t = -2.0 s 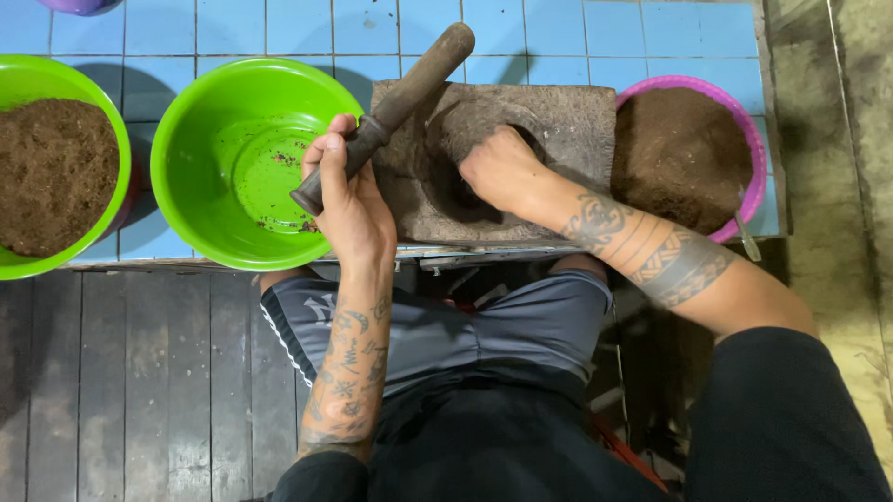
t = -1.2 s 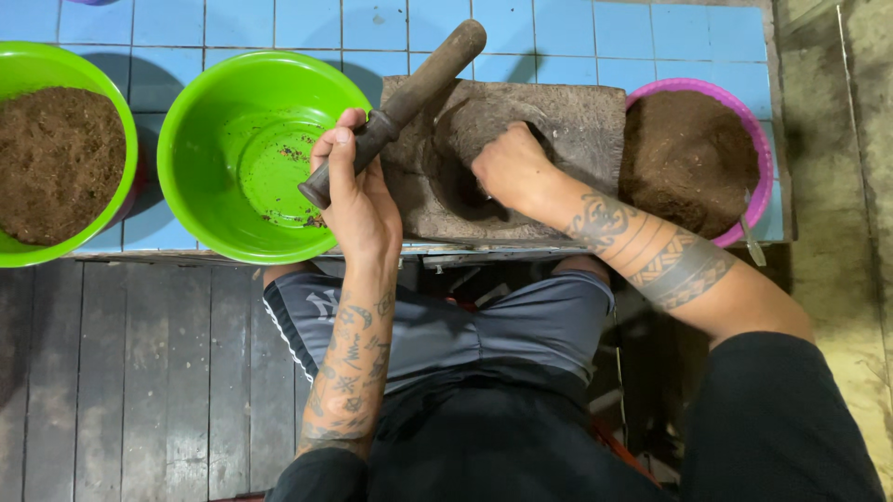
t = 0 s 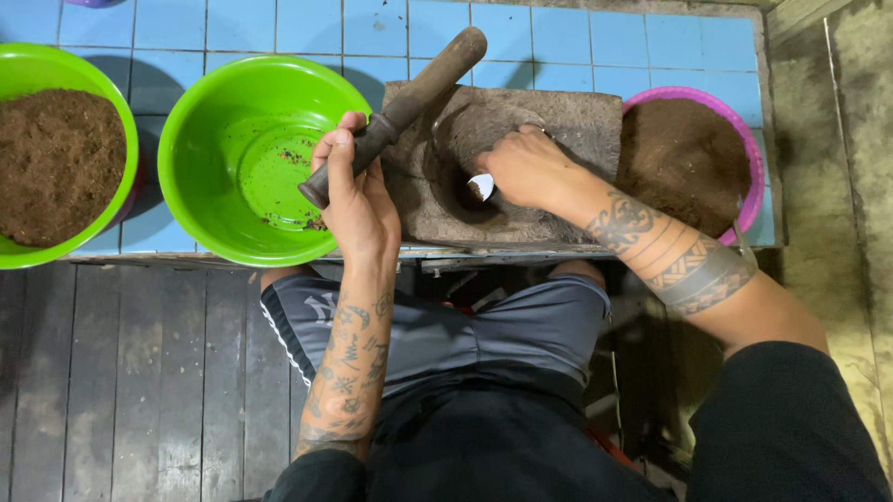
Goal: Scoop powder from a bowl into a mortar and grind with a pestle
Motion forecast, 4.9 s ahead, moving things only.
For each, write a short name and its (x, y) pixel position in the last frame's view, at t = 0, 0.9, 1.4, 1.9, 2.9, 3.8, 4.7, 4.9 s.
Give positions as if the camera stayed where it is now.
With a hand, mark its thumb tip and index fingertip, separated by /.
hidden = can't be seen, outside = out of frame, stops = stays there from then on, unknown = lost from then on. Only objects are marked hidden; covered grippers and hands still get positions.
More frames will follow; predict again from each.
white plastic spoon: (483, 185) (479, 183) (487, 176) (576, 156) (735, 183) (715, 186) (676, 181) (694, 173)
right hand: (503, 178)/(490, 175) (490, 178)/(490, 175) (508, 171)/(498, 169) (597, 165)/(587, 153) (749, 199)/(746, 186) (731, 203)/(723, 193) (693, 194)/(682, 189) (715, 177)/(705, 176)

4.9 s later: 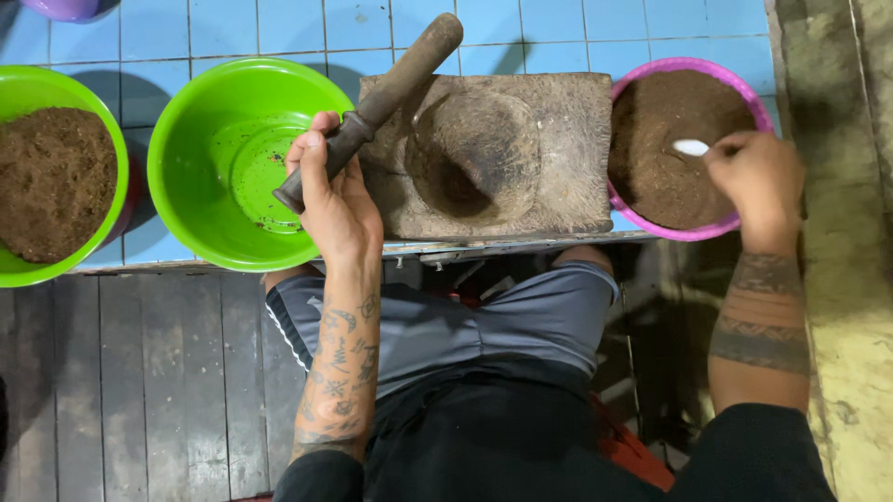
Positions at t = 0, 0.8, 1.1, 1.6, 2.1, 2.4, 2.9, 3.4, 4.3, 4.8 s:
white plastic spoon: (696, 148) (704, 159) (739, 136) (531, 152) (463, 152) (455, 152) (468, 151) (448, 173) (465, 160) (477, 183)
right hand: (718, 152)/(709, 151) (729, 171)/(712, 165) (761, 158)/(754, 137) (560, 177)/(547, 156) (489, 146)/(492, 160) (476, 135)/(490, 151) (491, 141)/(496, 148) (460, 156)/(460, 164) (487, 147)/(494, 154) (497, 166)/(508, 175)

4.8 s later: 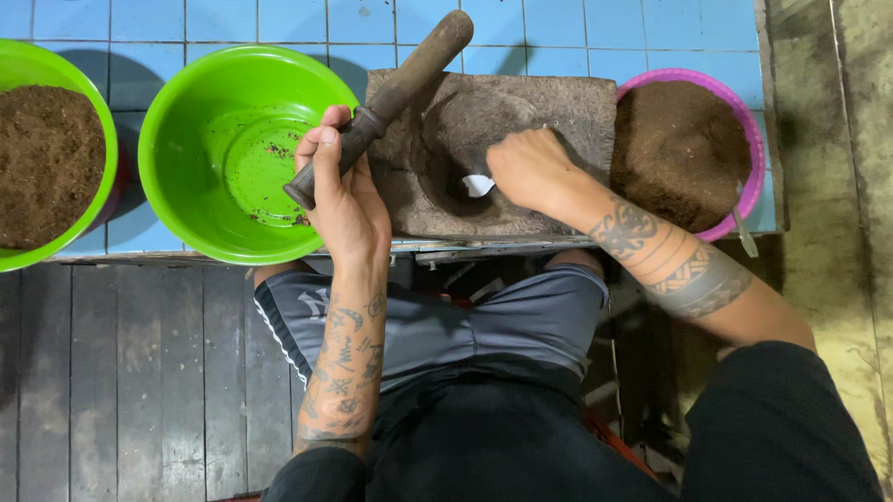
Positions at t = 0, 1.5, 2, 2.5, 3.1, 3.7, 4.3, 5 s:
white plastic spoon: (480, 184) (467, 193) (469, 190) (470, 185) (479, 175) (481, 169) (476, 173) (540, 152)
right hand: (501, 168)/(511, 178) (485, 186)/(488, 196) (491, 185)/(498, 193) (492, 175)/(495, 188) (499, 162)/(507, 179) (502, 162)/(515, 172) (499, 167)/(503, 175) (565, 159)/(553, 151)

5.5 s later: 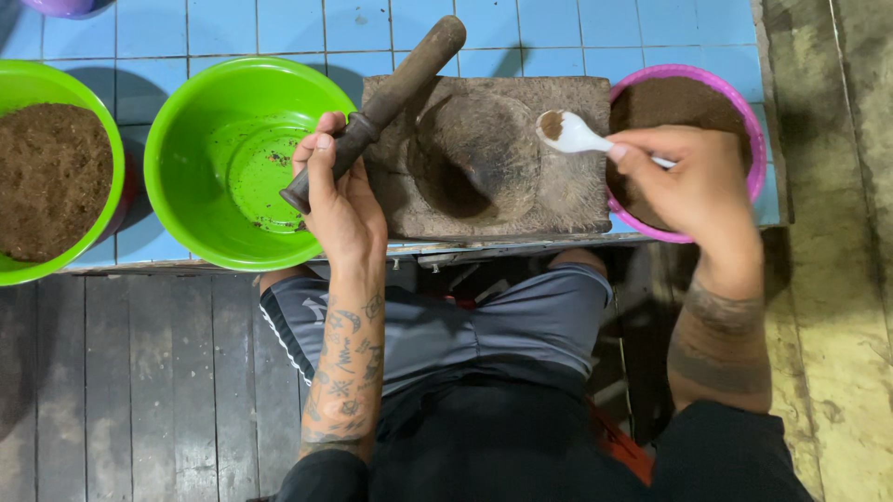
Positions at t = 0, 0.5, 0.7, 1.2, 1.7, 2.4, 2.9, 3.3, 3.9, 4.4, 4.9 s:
white plastic spoon: (590, 139) (677, 147) (690, 159) (707, 161) (708, 162) (699, 164) (679, 113) (501, 144) (458, 164) (453, 175) (467, 168)
right hand: (619, 149)/(611, 139) (699, 166)/(693, 158) (708, 179)/(701, 173) (718, 185)/(714, 177) (718, 185)/(714, 177) (711, 188)/(709, 176) (693, 147)/(699, 139) (520, 149)/(517, 148) (471, 139)/(481, 150) (462, 159)/(471, 165) (479, 142)/(486, 155)

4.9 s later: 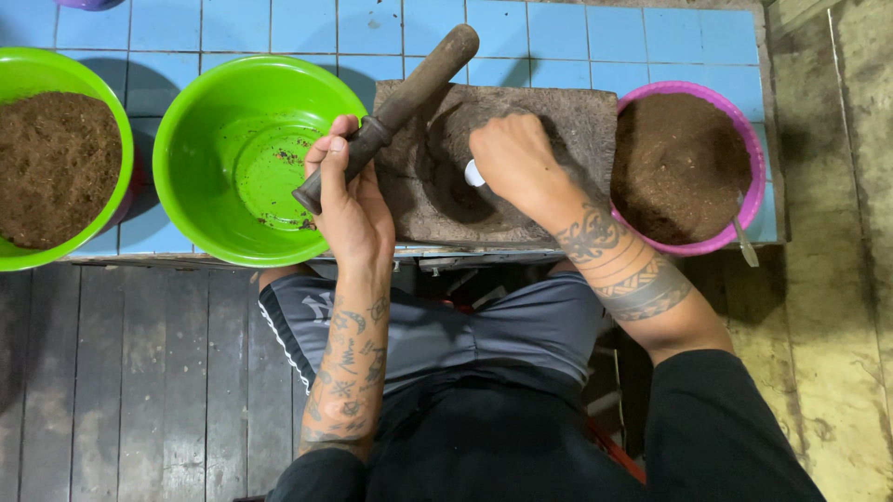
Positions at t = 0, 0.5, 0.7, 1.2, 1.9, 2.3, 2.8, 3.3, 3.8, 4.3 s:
white plastic spoon: (474, 173) (480, 191) (480, 196) (472, 200) (477, 201) (473, 191) (469, 180) (475, 180) (479, 183) (470, 189)
right hand: (488, 148)/(494, 161) (491, 163)/(501, 177) (497, 185)/(504, 182) (478, 190)/(493, 193) (490, 183)/(500, 190) (488, 192)/(499, 200) (487, 174)/(493, 185) (492, 162)/(498, 170) (497, 177)/(503, 175) (486, 181)/(494, 185)

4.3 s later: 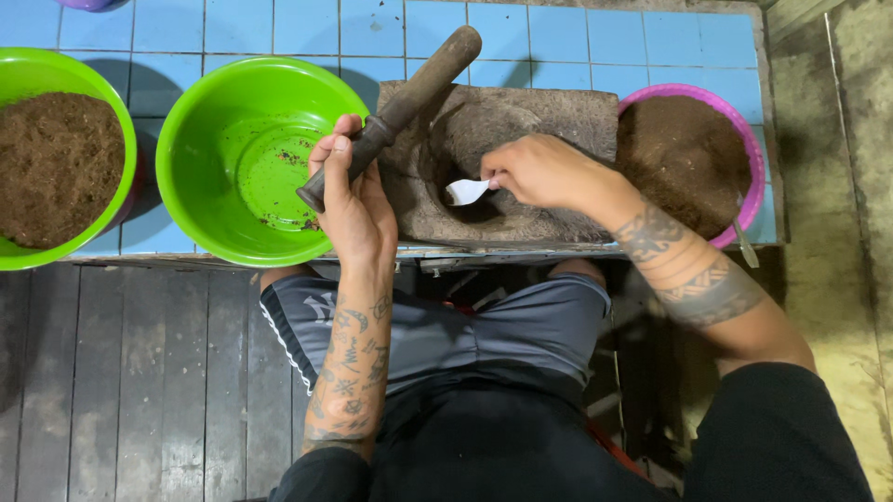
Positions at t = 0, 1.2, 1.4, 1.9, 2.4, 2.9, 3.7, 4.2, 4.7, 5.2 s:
white plastic spoon: (472, 190) (494, 168) (492, 170) (493, 173) (493, 171) (494, 168) (495, 172) (494, 171) (495, 171) (522, 150)
right hand: (488, 182)/(495, 186) (512, 171)/(508, 168) (512, 174)/(508, 168) (510, 177)/(506, 169) (511, 175)/(505, 168) (512, 173)/(507, 168) (513, 175)/(508, 169) (514, 176)/(509, 169) (513, 177)/(509, 168) (533, 162)/(529, 150)

